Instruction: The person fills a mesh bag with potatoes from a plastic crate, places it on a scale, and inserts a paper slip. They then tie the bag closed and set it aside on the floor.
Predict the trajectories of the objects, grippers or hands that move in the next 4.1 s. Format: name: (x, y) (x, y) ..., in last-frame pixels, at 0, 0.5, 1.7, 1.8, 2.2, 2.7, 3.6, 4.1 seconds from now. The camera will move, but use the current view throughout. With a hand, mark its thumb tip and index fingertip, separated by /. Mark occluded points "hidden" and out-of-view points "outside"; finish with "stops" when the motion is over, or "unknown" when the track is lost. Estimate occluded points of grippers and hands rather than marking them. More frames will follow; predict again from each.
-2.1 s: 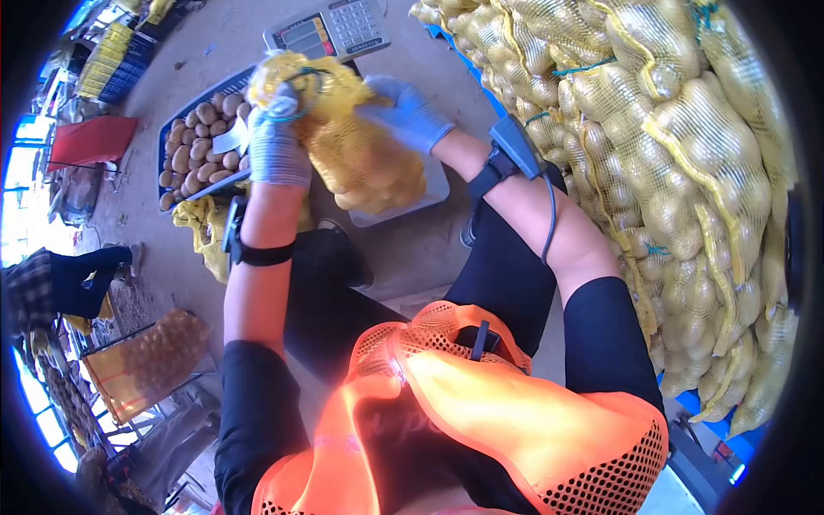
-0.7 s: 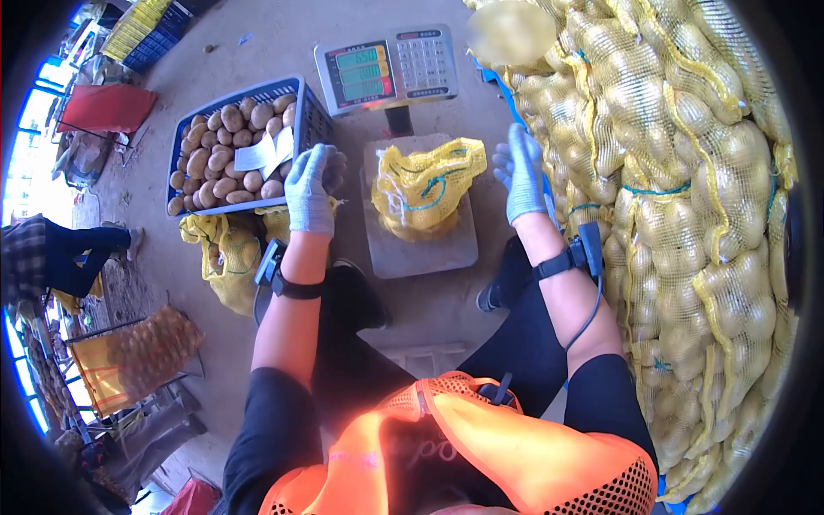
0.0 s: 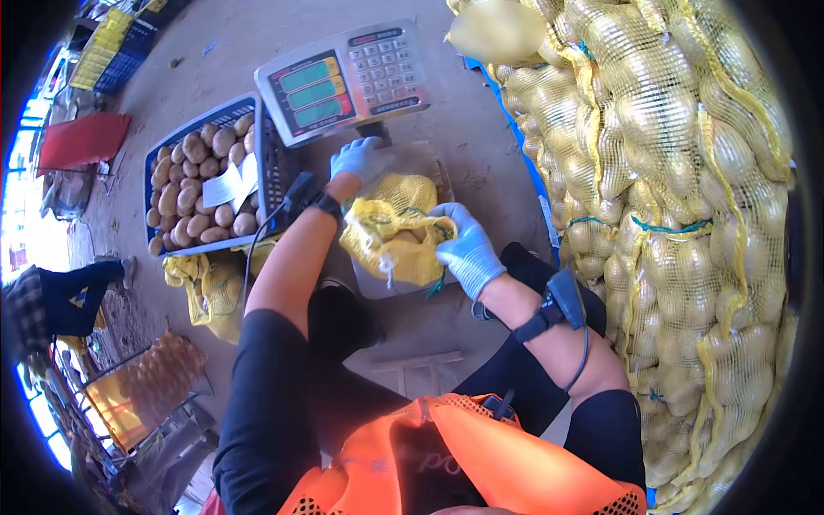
yellow mesh bag of potatoes: (393, 232) (411, 220) (393, 288) (393, 294) (390, 295) (379, 283) (356, 288) (381, 262)
brick: (399, 161) (405, 167) (385, 183) stops
left hand: (391, 158)/(378, 141) (411, 162)/(393, 157) (342, 281)/(318, 245) (352, 303)/(319, 262) (329, 289)/(323, 250) (264, 237)/(258, 205) (331, 222)/(317, 205) (196, 284)/(195, 281)
right hand: (438, 249)/(432, 218) (451, 251)/(442, 224) (417, 280)/(450, 241) (418, 286)/(450, 253) (460, 276)/(444, 251) (471, 239)/(456, 226) (450, 215)/(447, 198) (467, 199)/(462, 184)

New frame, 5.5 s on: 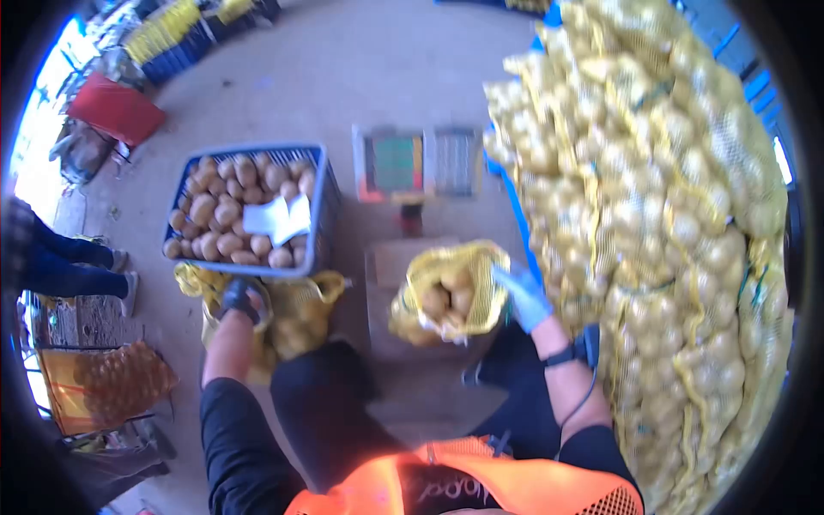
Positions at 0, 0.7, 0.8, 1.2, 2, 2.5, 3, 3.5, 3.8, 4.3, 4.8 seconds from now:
yellow mesh bag of potatoes: (448, 296) (443, 296) (442, 300) (443, 298) (458, 314) (443, 299) (443, 299) (448, 297) (449, 297) (443, 297) (465, 333)
handful of potatoes: hidden (237, 300) (226, 301) (250, 291) (441, 290) (441, 290) (441, 290) (441, 290) (441, 290) (441, 290) hidden
white paper slip: (266, 219) (266, 219) (266, 219) (266, 219) (266, 219) (266, 219) (266, 219) (270, 215) (283, 216) (388, 187) (477, 316)
left hand: (266, 308)/(259, 289) (245, 313)/(230, 299) (232, 314)/(215, 299) (211, 309)/(269, 286) (466, 271)/(450, 261) (308, 238)/(362, 213) (358, 246)/(360, 246) (293, 217)/(260, 209) (278, 215)/(271, 215) (389, 225)/(384, 217) (469, 332)/(474, 310)
right hand: (493, 272)/(485, 260) (495, 271)/(487, 264) (491, 272)/(485, 266) (477, 290)/(475, 283) (518, 281)/(512, 289) (570, 254)/(551, 249) (528, 285)/(540, 267) (506, 286)/(516, 269) (501, 282)/(508, 265) (491, 296)/(488, 299) (522, 332)/(532, 327)

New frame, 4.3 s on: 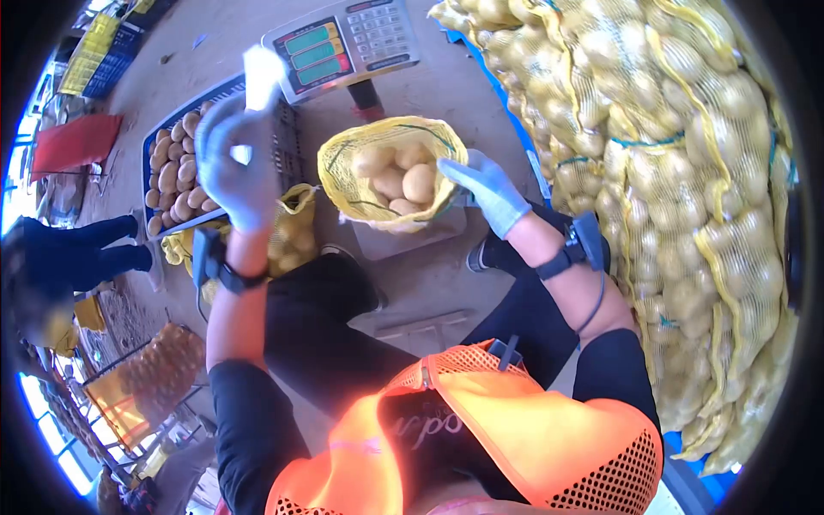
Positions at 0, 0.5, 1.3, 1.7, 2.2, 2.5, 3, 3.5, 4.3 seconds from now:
yellow mesh bag of potatoes: (390, 176) (421, 213) (421, 213) (416, 203) (407, 192) (414, 184) (417, 187) (420, 184) (412, 199)
white paper slip: (261, 80) (424, 189) hidden hidden hidden hidden hidden hidden hidden
left hand: (265, 116)/(257, 110) (410, 210)/(413, 183) (271, 133)/(279, 200) (255, 95)/(280, 129) (469, 194)/(463, 201) (462, 330)/(459, 302) (648, 488)/(699, 465) (644, 452)/(696, 468) (383, 118)/(384, 129)
right hand: (443, 164)/(445, 168) (488, 201)/(504, 194) (421, 260)/(454, 139) (390, 181)/(384, 184) (387, 191)/(399, 185) (378, 198)/(394, 184) (378, 203)/(392, 187) (380, 207)/(391, 188) (405, 188)/(406, 181)

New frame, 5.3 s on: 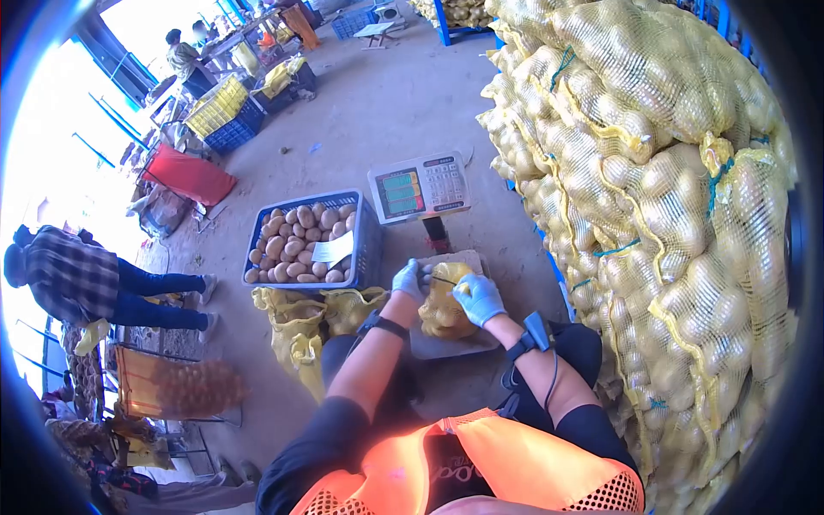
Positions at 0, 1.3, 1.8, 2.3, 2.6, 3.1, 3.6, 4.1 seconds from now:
yellow mesh bag of potatoes: (445, 303) (457, 297) (457, 295) (460, 300) (458, 299) (461, 295) (450, 294) (449, 298)
left hand: (414, 257)/(421, 264) (448, 307)/(448, 305) (438, 293)/(448, 291) (437, 297)/(438, 299) (428, 292)/(435, 293) (432, 293)/(436, 286) (443, 285)/(444, 280) (420, 288)/(426, 290)
right hand: (456, 293)/(459, 286) (442, 283)/(454, 280) (447, 278)/(446, 279) (443, 279)/(444, 281) (442, 279)/(442, 284) (443, 279)/(444, 276) (445, 276)/(442, 278) (455, 265)/(460, 266)

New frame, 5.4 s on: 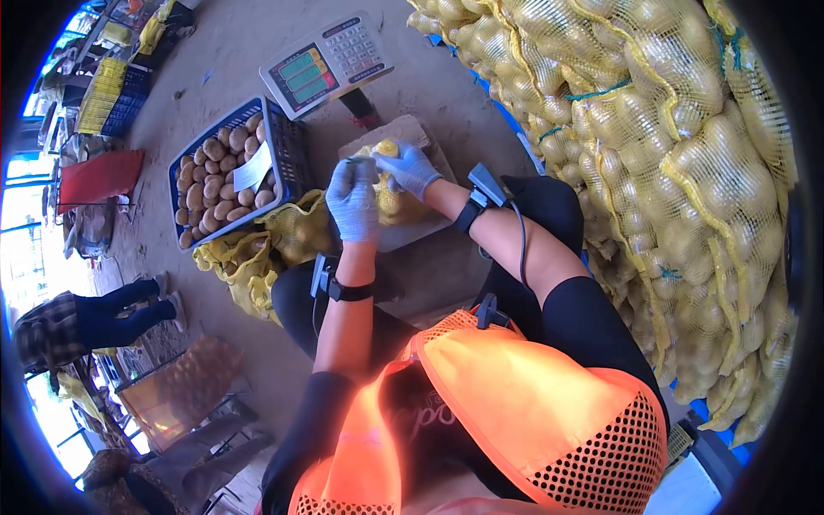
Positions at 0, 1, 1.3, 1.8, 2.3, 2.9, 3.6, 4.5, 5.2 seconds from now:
yellow mesh bag of potatoes: (257, 296) (257, 296) (257, 296) (257, 296) (311, 324) (212, 381) (389, 212) (392, 184) (376, 188)

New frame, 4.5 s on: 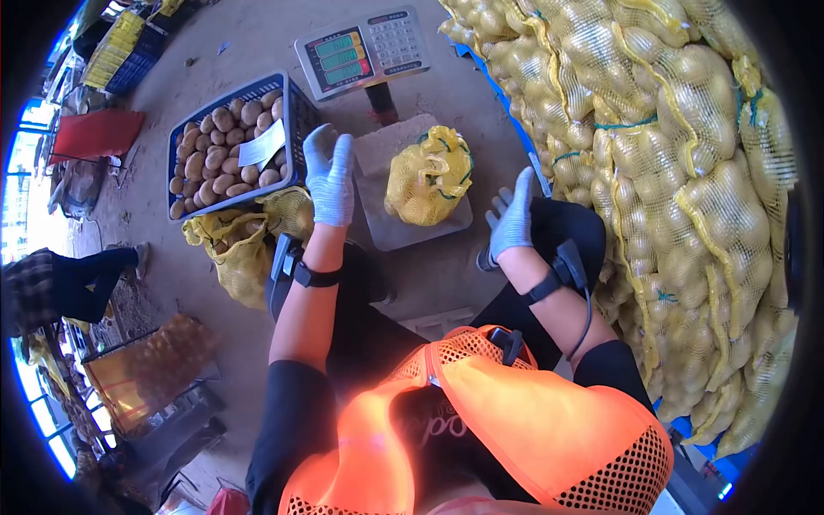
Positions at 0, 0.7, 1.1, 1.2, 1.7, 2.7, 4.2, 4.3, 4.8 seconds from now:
yellow mesh bag of potatoes: (427, 178) (408, 180) (416, 168) (417, 168) (402, 166) (418, 171) (416, 162) stops
brown potatoes: hidden hidden hidden hidden (231, 159) (234, 156) (431, 165) stops
left hand: (353, 142)/(334, 127) (367, 157)/(353, 169) (316, 135)/(308, 135) (275, 152)/(262, 150) (251, 182)/(241, 163) (251, 181)/(250, 158) (278, 169)/(251, 153) (276, 176)/(254, 156) (278, 180)/(264, 165)
right hand: (526, 171)/(519, 179) (456, 158)/(455, 153) (463, 141)/(450, 144) (466, 140)/(452, 143) (452, 136)/(451, 133) (472, 136)/(467, 134) (476, 137)/(466, 139) (473, 137)/(463, 138) (466, 135)/(456, 137)

